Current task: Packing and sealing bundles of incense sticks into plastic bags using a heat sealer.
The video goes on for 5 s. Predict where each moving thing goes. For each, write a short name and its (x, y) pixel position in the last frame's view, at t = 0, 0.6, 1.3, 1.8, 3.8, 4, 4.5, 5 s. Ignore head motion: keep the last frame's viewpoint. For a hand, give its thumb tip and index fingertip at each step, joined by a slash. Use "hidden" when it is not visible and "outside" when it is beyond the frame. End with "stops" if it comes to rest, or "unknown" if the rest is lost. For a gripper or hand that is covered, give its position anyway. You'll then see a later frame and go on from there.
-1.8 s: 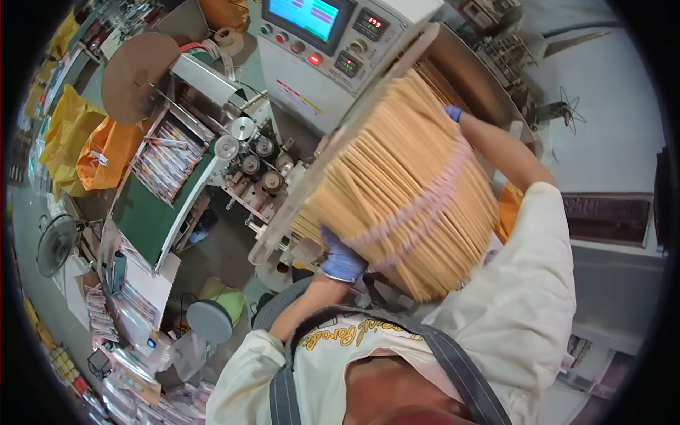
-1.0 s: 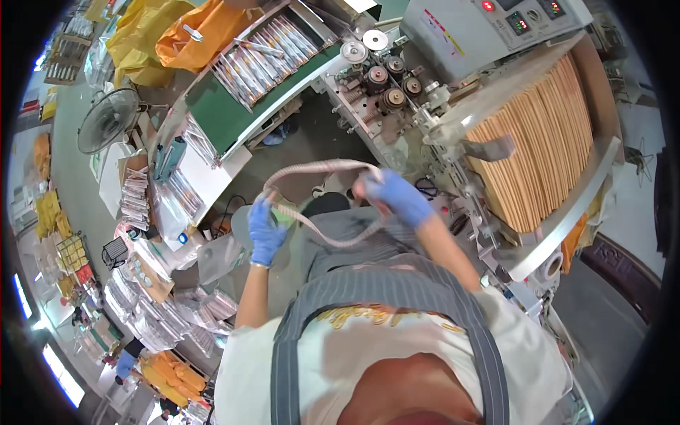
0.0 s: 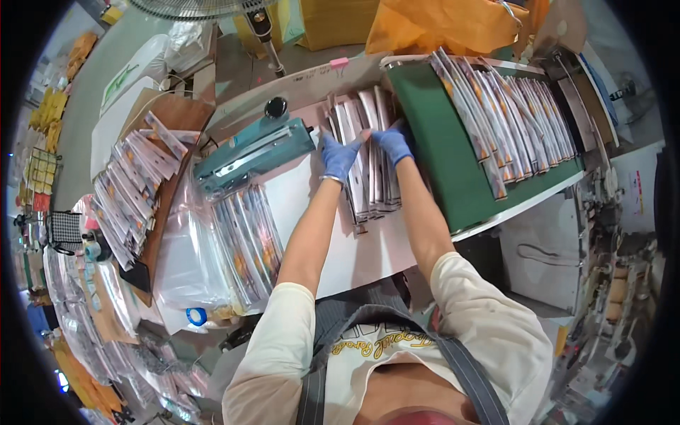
bundle of wrapped incense sticks: (367, 159) (339, 279) (304, 305) (309, 331) (324, 300) (271, 254) (291, 274) (339, 221)
small clear plastic bag: hidden hidden hidden (197, 268) (322, 282) (280, 265) (291, 285) (336, 210)
left hand: (385, 133)/(336, 121) (344, 317)/(328, 269) (303, 285)/(312, 250) (211, 261)/(207, 260) (307, 290)/(297, 276) (219, 256)/(217, 242) (235, 250)/(244, 253) (326, 183)/(315, 171)
right hand: (380, 130)/(412, 120) (342, 318)/(359, 263) (287, 277)/(281, 241) (271, 284)/(270, 283) (358, 308)/(352, 277) (348, 254)/(340, 249) (328, 244)/(319, 238) (285, 91)/(290, 91)

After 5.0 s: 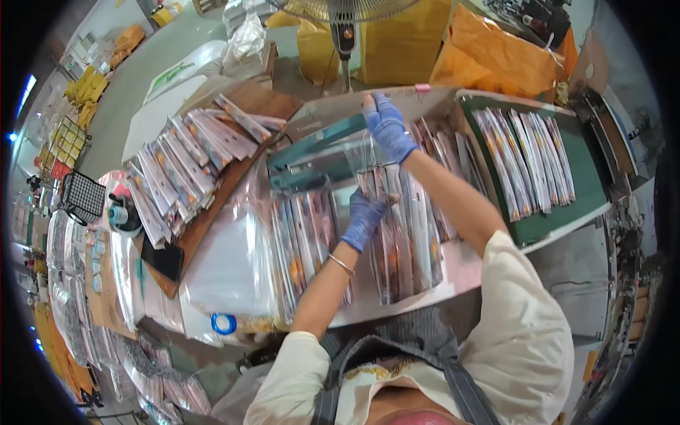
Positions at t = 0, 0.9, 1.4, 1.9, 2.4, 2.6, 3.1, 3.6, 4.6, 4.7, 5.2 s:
sealed clear pack of wrapped sticks: (304, 244) (304, 244) (323, 388) outside outside (260, 408) hidden hidden hidden hidden hidden
bundle of wrapped incense sticks: (402, 234) (333, 227) (352, 360) (261, 413) (248, 416) (267, 391) (274, 391) hidden hidden hidden hidden
small clear plastic bag: (398, 223) (331, 222) (340, 352) (250, 410) (238, 414) (267, 391) hidden hidden hidden hidden hidden
large translucent plastic sack: (279, 409) (279, 409) (279, 409) (274, 418) (250, 419) (260, 416) (246, 409) hidden hidden hidden (244, 419)
bundle of wrapped incense sticks: (446, 170) (446, 170) (446, 170) (446, 170) (446, 170) (446, 170) (446, 170) (439, 174) (377, 242) (379, 232) (385, 301)
left hand: (393, 194)/(379, 184) (323, 239)/(274, 221) (326, 388)/(303, 353) (246, 407)/(234, 393) (241, 422)/(227, 405) (244, 420)/(228, 400) outside/(212, 405) (364, 272)/(350, 238) (368, 311)/(370, 291) (344, 279)/(370, 272) (379, 303)/(382, 261)
right hand: (367, 98)/(370, 99) (367, 147)/(378, 136) (370, 371)/(356, 336) (280, 414)/(262, 399) (265, 412)/(256, 405) (291, 396)/(279, 389) (311, 399)/(319, 387) (457, 150)/(475, 151) (389, 318)/(406, 255) (396, 328)/(422, 245) (378, 287)/(374, 252)

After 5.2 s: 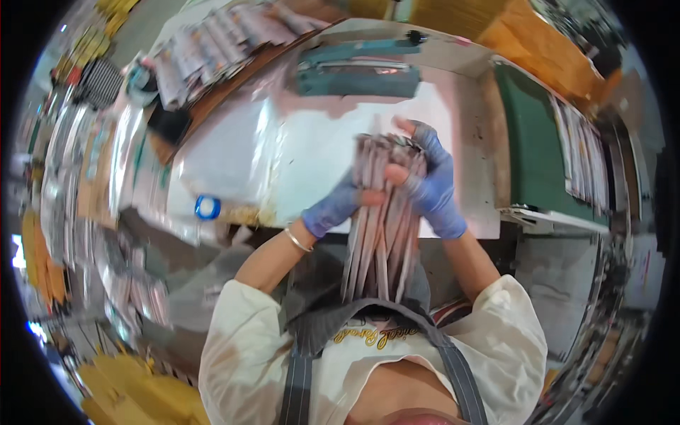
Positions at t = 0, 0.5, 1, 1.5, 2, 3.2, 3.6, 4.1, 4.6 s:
bundle of wrapped incense sticks: (382, 218) (352, 264) (349, 262) (363, 264) (340, 255) (374, 149) (365, 147) (413, 163) (367, 144)
small clear plastic bag: hidden (237, 152) (240, 153) (279, 145) (268, 151) (366, 169) (362, 157) (413, 157) (367, 140)
left hand: (382, 203)/(393, 168) (233, 155)/(228, 153) (246, 179)/(249, 185) (320, 172)/(316, 184) (262, 195)/(261, 184) (340, 160)/(349, 125) (339, 95)/(336, 102) (422, 119)/(414, 99) (348, 133)/(341, 129)
right hand: (388, 179)/(392, 143) (336, 206)/(326, 207) (325, 199)/(319, 202) (354, 194)/(345, 201) (319, 191)/(314, 196) (432, 201)/(431, 193) (399, 140)/(415, 118) (418, 21)/(421, 24) (415, 48)/(412, 46)

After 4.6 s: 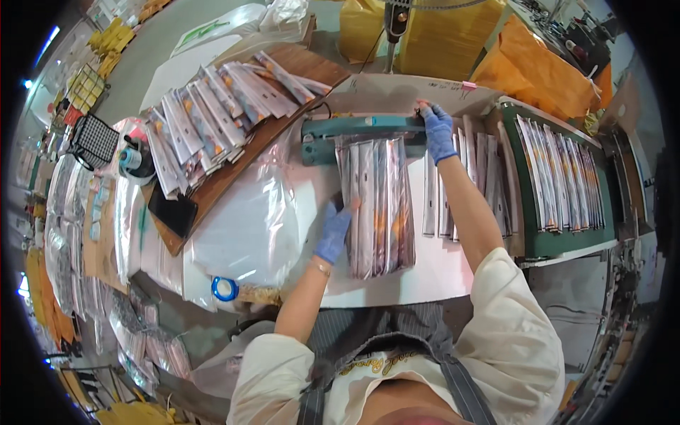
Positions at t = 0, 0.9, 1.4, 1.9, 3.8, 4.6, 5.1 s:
bundle of wrapped incense sticks: (377, 207) (317, 261) (343, 256) (349, 253) stops
small clear plastic bag: (377, 202) (315, 255) (344, 255) (349, 250) stops
bundle of wrapped incense sticks: (473, 183) (473, 183) (473, 183) (473, 183) (464, 230) (394, 339) (393, 334)
small clear plastic bag: hidden (224, 265) (239, 274) (261, 267) (332, 256) (283, 246) (352, 292)
left hand: (360, 206)/(351, 198) (250, 230)/(243, 217) (270, 225)/(260, 212) (276, 257)/(269, 233) (465, 271)/(438, 173) (276, 262)/(266, 246) (348, 320)/(362, 313)
right hand: (420, 103)/(417, 101) (328, 249)/(328, 226) (314, 226)/(314, 224) (347, 189)/(362, 150) (473, 292)/(521, 191) (356, 293)/(340, 291) (381, 287)/(359, 270)

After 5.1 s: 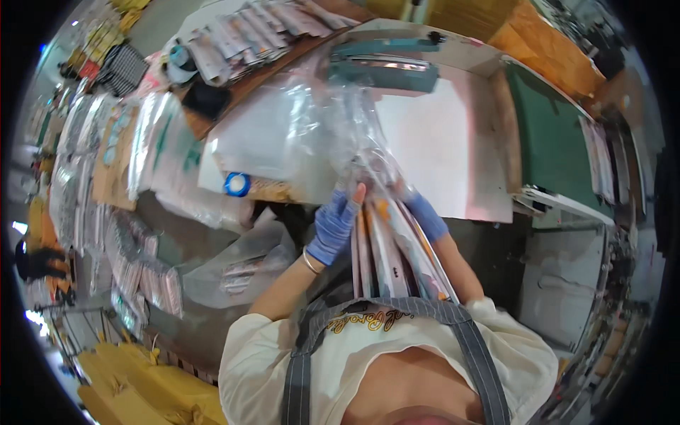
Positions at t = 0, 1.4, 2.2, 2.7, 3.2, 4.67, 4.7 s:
teal heat sealer with lever: (384, 66) (384, 66) (367, 55) (375, 71) (383, 68) stops
large translucent plastic sack: (239, 271) (239, 271) hidden hidden hidden (238, 313) (235, 316)
bundle of wrapped incense sticks: (356, 122) (356, 122) (356, 122) (356, 122) (349, 126) (220, 307) (216, 310)
small clear plastic bag: (356, 119) (356, 119) (356, 119) (356, 119) (350, 123) (211, 306) (206, 309)
bundle of wrapped incense sticks: (393, 244) (462, 139) (414, 132) (384, 126) (299, 154) (225, 273) (220, 277)
small clear plastic bag: (361, 154) (475, 130) (415, 113) (386, 107) (292, 133) (189, 286) (186, 290)
left hand: (352, 209)/(367, 190) (423, 75)/(427, 80) (406, 96)/(403, 93) (378, 98)/(378, 99) (240, 117)/(261, 102) (203, 288)/(202, 282) (202, 291)/(202, 283)
right hand: (386, 181)/(366, 172) (518, 125)/(521, 115) (416, 14)/(415, 14) (428, 52)/(426, 48) (350, 170)/(370, 143) (247, 290)/(228, 266) (238, 292)/(220, 267)

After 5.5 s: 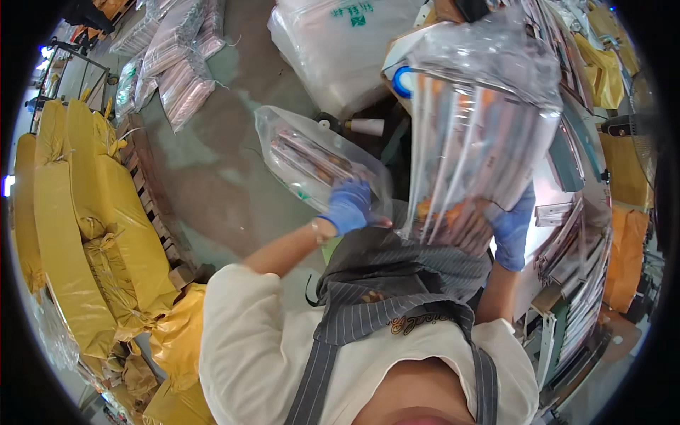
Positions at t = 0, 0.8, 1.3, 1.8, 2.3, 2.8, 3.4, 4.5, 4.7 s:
large translucent plastic sack: (317, 165) (314, 158) (295, 183) (315, 177) (317, 158) (281, 172) (450, 227) stops
bundle of wrapped incense sticks: (473, 159) (465, 158) (258, 119) (301, 169) (308, 158) hidden hidden hidden hidden
small clear plastic bag: (478, 138) (471, 146) (248, 102) (301, 169) (308, 158) hidden hidden hidden hidden
bundle of wrapped incense sticks: (561, 244) (561, 244) (561, 244) (561, 244) (561, 244) (561, 244) (561, 244) (504, 255) (570, 235)
left hand: (378, 210)/(360, 185) (325, 167)/(335, 143) (242, 166)/(247, 144) (260, 169)/(271, 132) (339, 191)/(364, 170) (332, 200)/(332, 187) (512, 210)/(521, 198) (493, 272)/(499, 243) (520, 259)/(557, 233)
right hand: (482, 200)/(505, 159) (487, 200)/(484, 176) (289, 148)/(312, 102) (320, 186)/(316, 149) (384, 191)/(392, 183) (310, 225)/(313, 222) (596, 285)/(601, 296) (517, 278)/(519, 259) (544, 267)/(578, 250)

